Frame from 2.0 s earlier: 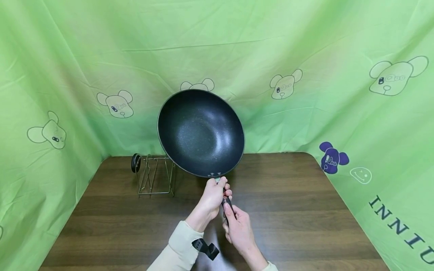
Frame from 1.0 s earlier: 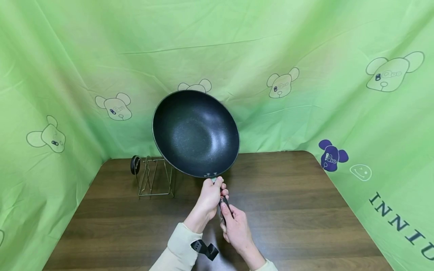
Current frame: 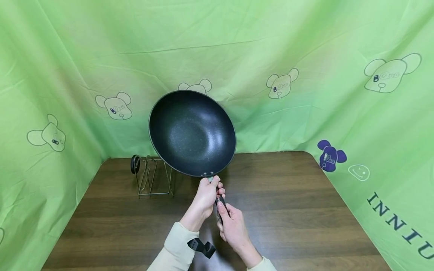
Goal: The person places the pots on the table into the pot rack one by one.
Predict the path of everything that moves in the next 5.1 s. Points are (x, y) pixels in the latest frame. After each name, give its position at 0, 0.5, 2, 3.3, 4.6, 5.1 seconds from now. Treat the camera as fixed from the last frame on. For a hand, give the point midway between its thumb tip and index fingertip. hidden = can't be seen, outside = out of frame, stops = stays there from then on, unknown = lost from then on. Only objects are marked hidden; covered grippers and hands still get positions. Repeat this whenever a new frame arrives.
right hand: (230, 210) (229, 210) (226, 211) (224, 211) (221, 209) (221, 210)

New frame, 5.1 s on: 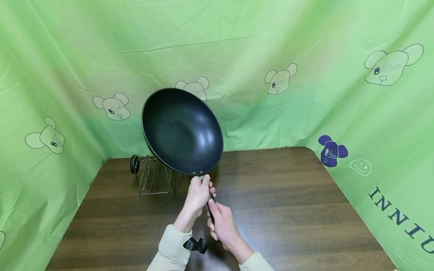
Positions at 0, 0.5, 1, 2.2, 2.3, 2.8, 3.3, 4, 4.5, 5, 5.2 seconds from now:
black wok: (182, 132) (182, 131) (181, 131) (178, 129) (177, 129) (176, 128) (174, 128) (170, 126) (169, 124) (167, 124) (165, 123)
left hand: (222, 179) (221, 179) (221, 180) (218, 179) (218, 179) (217, 179) (215, 179) (213, 179) (212, 177) (210, 178) (208, 178)
right hand: (220, 208) (220, 209) (219, 209) (217, 208) (217, 208) (216, 208) (215, 208) (213, 208) (213, 207) stops

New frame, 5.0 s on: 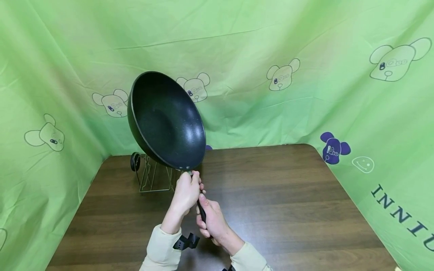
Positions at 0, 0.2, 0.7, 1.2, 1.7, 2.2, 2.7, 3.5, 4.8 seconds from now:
black wok: (167, 121) (165, 121) (161, 120) (158, 119) (158, 117) (155, 116) (149, 114) (146, 116) (141, 117)
left hand: (211, 176) (209, 176) (206, 176) (204, 176) (204, 177) (202, 175) (199, 175) (196, 177) (191, 179)
right hand: (212, 206) (210, 206) (207, 206) (206, 206) (206, 207) (203, 206) (201, 204) (197, 206) (195, 209)

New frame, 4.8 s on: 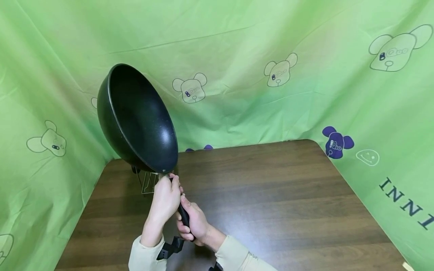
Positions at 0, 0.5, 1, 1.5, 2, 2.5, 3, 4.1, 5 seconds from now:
black wok: (138, 120) (133, 119) (131, 119) (130, 119) (128, 122) (128, 123) (133, 128) (141, 134) hidden
left hand: (189, 179) (187, 179) (185, 180) (183, 180) (180, 181) (179, 182) (180, 186) (182, 188) unknown
right hand: (193, 208) (191, 208) (188, 208) (187, 209) (185, 211) (184, 212) (184, 214) (186, 217) unknown

